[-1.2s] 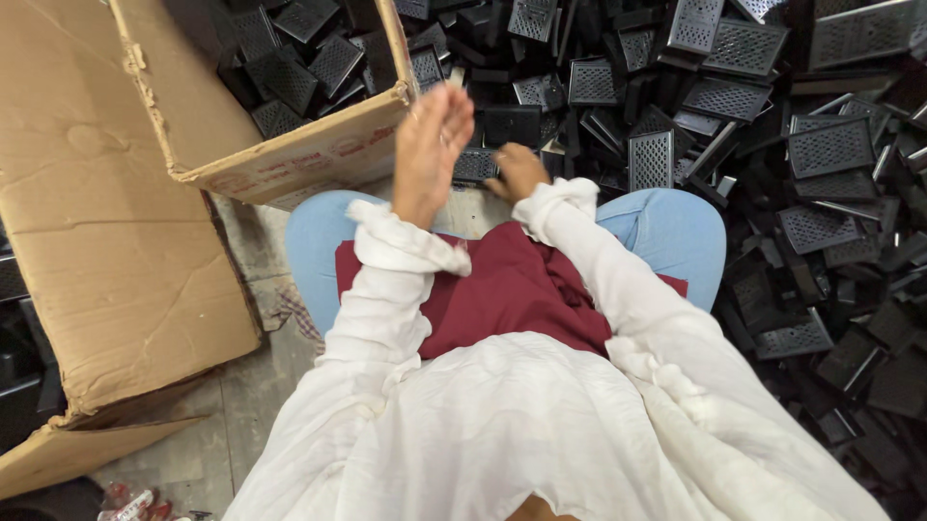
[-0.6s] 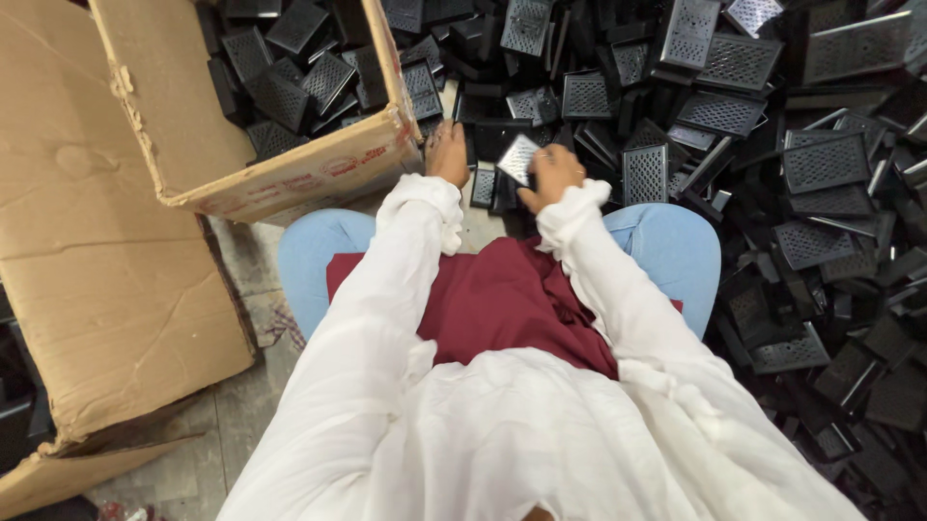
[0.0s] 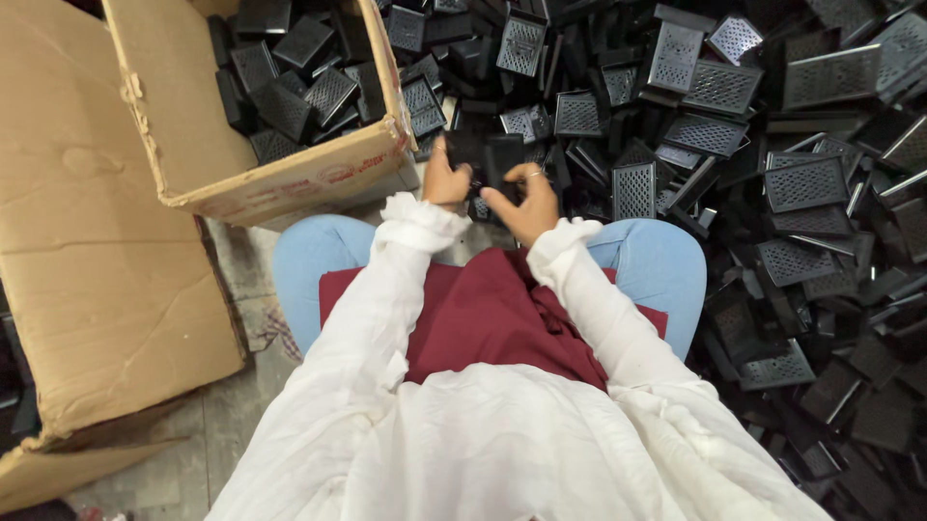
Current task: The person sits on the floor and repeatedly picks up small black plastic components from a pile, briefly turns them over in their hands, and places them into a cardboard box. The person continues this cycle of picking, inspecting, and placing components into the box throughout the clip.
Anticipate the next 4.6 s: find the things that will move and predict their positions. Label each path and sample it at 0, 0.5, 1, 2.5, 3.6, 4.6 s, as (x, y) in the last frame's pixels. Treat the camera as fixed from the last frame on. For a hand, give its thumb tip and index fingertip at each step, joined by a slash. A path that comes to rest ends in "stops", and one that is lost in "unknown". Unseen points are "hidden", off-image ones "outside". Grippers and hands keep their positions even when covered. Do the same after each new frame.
black perforated plastic component: (503, 162) (477, 185) (478, 189) (254, 117) (254, 117) hidden
black plastic cover: (463, 151) (457, 180) (466, 170) hidden hidden hidden
black perforated plastic component: (496, 154) (496, 154) (496, 154) (496, 154) (495, 166) (246, 31)
black plastic cover: hidden hidden hidden (481, 180) (457, 208) (455, 209)
left hand: (469, 163)/(457, 133) (414, 146)/(452, 132) (471, 165)/(467, 144) (493, 206)/(462, 140) (484, 176)/(484, 182) (452, 161)/(452, 160)
right hand: (489, 193)/(513, 178) (462, 205)/(473, 178) (468, 209)/(478, 175) (488, 188)/(488, 173) (509, 160)/(502, 153) (515, 193)/(536, 155)

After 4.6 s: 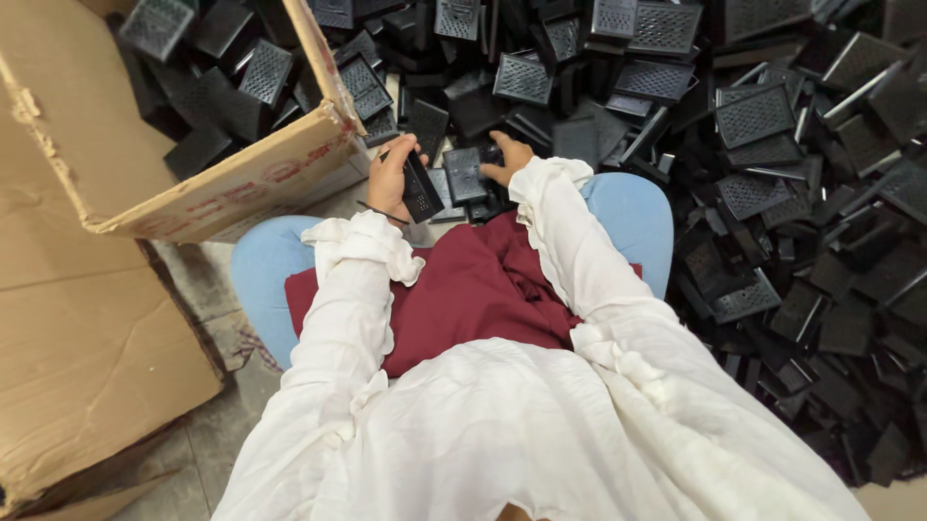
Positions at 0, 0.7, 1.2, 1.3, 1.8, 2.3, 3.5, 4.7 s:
black plastic cover: (419, 188) (420, 191) (422, 138) (422, 138) (424, 157) (435, 159) hidden hidden
black perforated plastic component: hidden (521, 102) (442, 168) (442, 168) (444, 151) (443, 167) hidden hidden
left hand: (408, 139)/(408, 138) (424, 138)/(420, 137) (431, 133)/(446, 140) (428, 133)/(443, 137) (370, 121)/(422, 109) (413, 129)/(426, 114) (285, 128)/(275, 129) (561, 268)/(512, 260)
right hand: (477, 163)/(492, 121) (509, 126)/(526, 91) (440, 178)/(443, 156) (436, 182)/(444, 160) (441, 169)/(451, 135) (432, 193)/(441, 153) (503, 177)/(504, 172) (538, 319)/(544, 315)

